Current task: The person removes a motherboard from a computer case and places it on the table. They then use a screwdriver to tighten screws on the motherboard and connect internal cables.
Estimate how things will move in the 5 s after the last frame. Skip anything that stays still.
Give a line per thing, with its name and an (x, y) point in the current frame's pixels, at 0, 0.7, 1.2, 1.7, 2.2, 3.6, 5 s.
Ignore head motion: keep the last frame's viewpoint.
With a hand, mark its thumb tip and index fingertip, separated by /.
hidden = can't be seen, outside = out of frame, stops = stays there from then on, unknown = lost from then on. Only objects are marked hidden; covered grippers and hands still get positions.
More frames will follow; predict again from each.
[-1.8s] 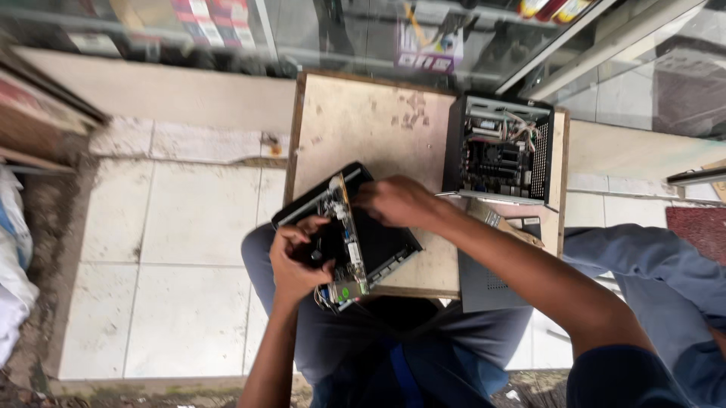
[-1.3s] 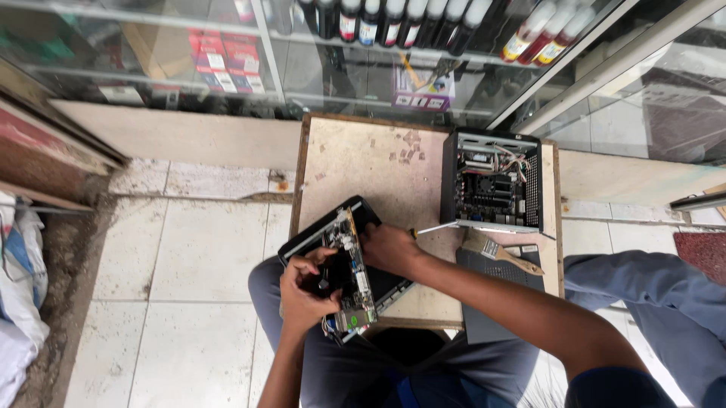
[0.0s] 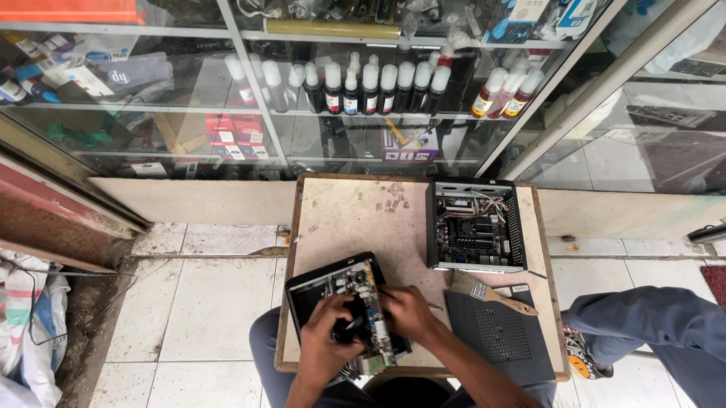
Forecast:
black motherboard with cooling fan: (365, 318) (356, 320) (350, 321) (342, 319) (346, 321) stops
left hand: (353, 335)/(348, 320) (365, 335)/(380, 312) (363, 334)/(373, 313) (386, 354)/(368, 304) (368, 344)/(373, 308) (394, 361)/(373, 297) (373, 299)/(366, 298)
right hand: (382, 306)/(370, 298) (392, 296)/(384, 290) (381, 293)/(379, 288) (377, 292)/(375, 288) (376, 289)/(375, 285) (383, 290)/(380, 287) (420, 296)/(418, 277)

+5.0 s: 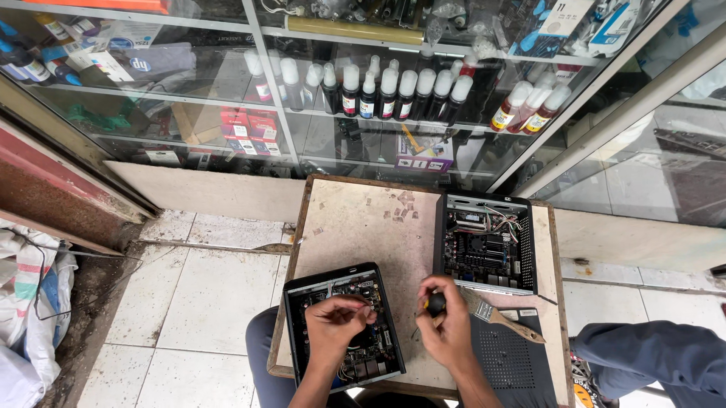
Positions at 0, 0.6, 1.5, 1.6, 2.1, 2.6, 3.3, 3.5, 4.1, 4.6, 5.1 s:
yellow and black screwdriver: (431, 306) (429, 308) (464, 329) (463, 328) (461, 335) (455, 339) (453, 331) (435, 324) (419, 318) (423, 314) (427, 312)
tiny metal screw: (370, 309) (376, 294) (385, 306) (384, 309) (383, 312) (379, 307) (381, 313) (382, 311) (398, 302) (409, 303) (413, 303)
left hand: (371, 311)/(364, 309) (372, 301)/(366, 285) (380, 313)/(376, 304) (386, 317)/(383, 309) (381, 317)/(377, 308) (377, 317)/(372, 308) (380, 318)/(375, 310) (382, 313)/(381, 299) (401, 306)/(401, 297) (413, 305)/(408, 295) (417, 305)/(414, 297)
right hand: (420, 312)/(420, 292) (412, 312)/(419, 298) (486, 337)/(492, 323) (483, 337)/(487, 322) (482, 346)/(487, 331) (475, 353)/(485, 340) (472, 340)/(478, 326) (454, 331)/(452, 318) (440, 320)/(426, 315) (443, 316)/(425, 311) (447, 315)/(428, 308)

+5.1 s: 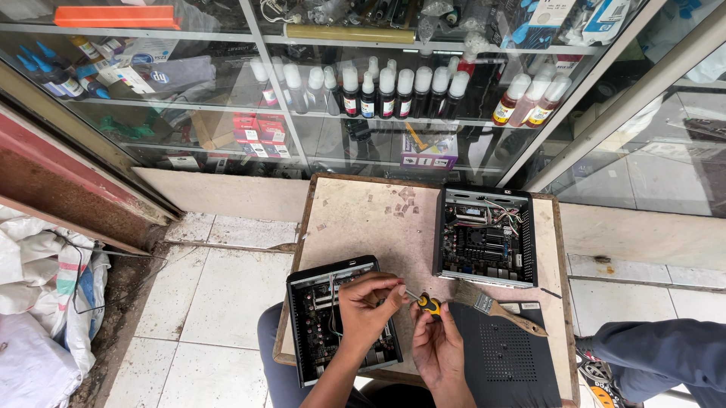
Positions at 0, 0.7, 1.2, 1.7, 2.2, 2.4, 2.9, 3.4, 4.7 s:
yellow and black screwdriver: (427, 303) (430, 303) (432, 304) (429, 303) (459, 297) (457, 294) (444, 295) (432, 301) (380, 303)
tiny metal screw: (403, 289) (415, 289) (417, 293) (406, 282) (425, 274) (433, 271) (412, 273) (388, 278) hidden
left hand: (406, 291)/(403, 283) (420, 293)/(413, 281) (419, 296)/(416, 287) (423, 309)/(413, 281) (390, 378)/(367, 306) (374, 377)/(363, 305) (378, 375)/(363, 305) (371, 377)/(366, 309) (401, 369)/(372, 310)
right hand: (445, 306)/(428, 299) (447, 304)/(429, 297) (449, 306)/(430, 297) (448, 309)/(430, 301) (475, 302)/(455, 287) (473, 300)/(458, 291) (463, 302)/(456, 297) (449, 308)/(455, 306) (376, 306)/(387, 297)

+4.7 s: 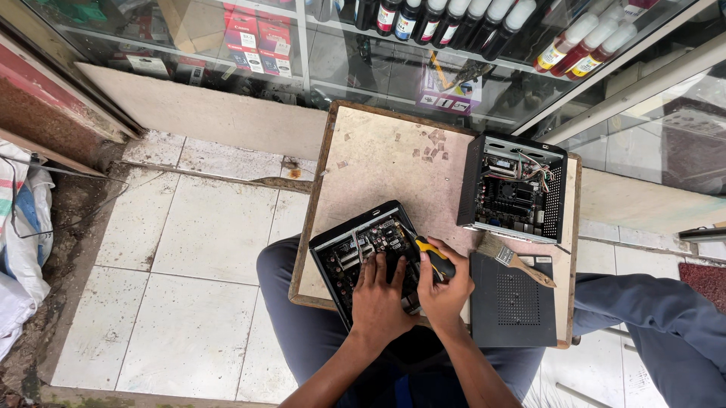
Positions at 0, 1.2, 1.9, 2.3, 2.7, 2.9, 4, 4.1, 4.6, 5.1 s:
yellow and black screwdriver: (429, 253) (412, 213) (414, 213) (418, 209) (414, 210) (412, 210) (416, 207) (416, 207) (420, 206) (440, 217)
left hand: (428, 313)/(403, 257) (420, 311)/(406, 256) (420, 312)/(407, 256) (419, 310)/(407, 256) (422, 309)/(406, 256) (422, 309)/(407, 257) (421, 313)/(406, 255) (421, 312)/(407, 256) (423, 315)/(406, 255) (395, 246)/(379, 220)
right hand: (423, 255)/(438, 247) (404, 217)/(408, 208) (404, 219)/(409, 208) (410, 212)/(416, 201) (405, 213)/(411, 203) (402, 214)/(407, 205) (405, 211)/(409, 202) (406, 210)/(409, 202) (410, 210)/(415, 200) (431, 219)/(441, 209)

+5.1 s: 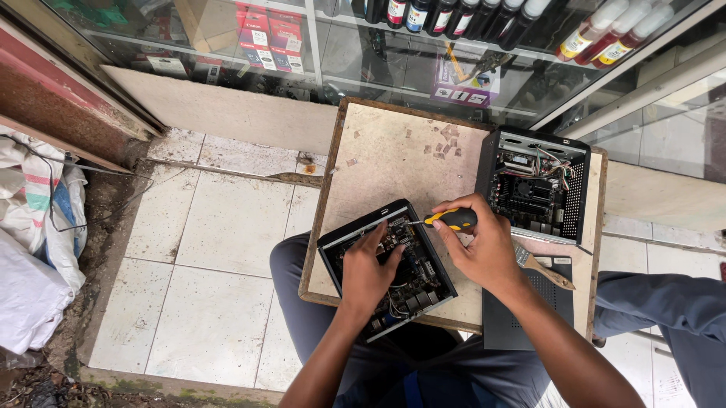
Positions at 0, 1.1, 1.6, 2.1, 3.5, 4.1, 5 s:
yellow and black screwdriver: (444, 220) (472, 241) (476, 244) (477, 250) (481, 245) (481, 248) (488, 273)
tiny metal screw: hidden (414, 241) (416, 243) (422, 246) (422, 247) (423, 248) (431, 248)
left hand: (400, 247)/(385, 220) (411, 241)/(410, 234) (415, 245)/(415, 237) (418, 247)/(415, 241) (418, 246)/(417, 239) (420, 249)/(419, 242) (431, 250)/(433, 241)
right hand: (434, 222)/(444, 211) (464, 244)/(476, 232) (467, 246)/(478, 235) (471, 257)/(483, 243) (477, 250)/(490, 239) (480, 253)/(492, 240) (505, 281)/(516, 275)

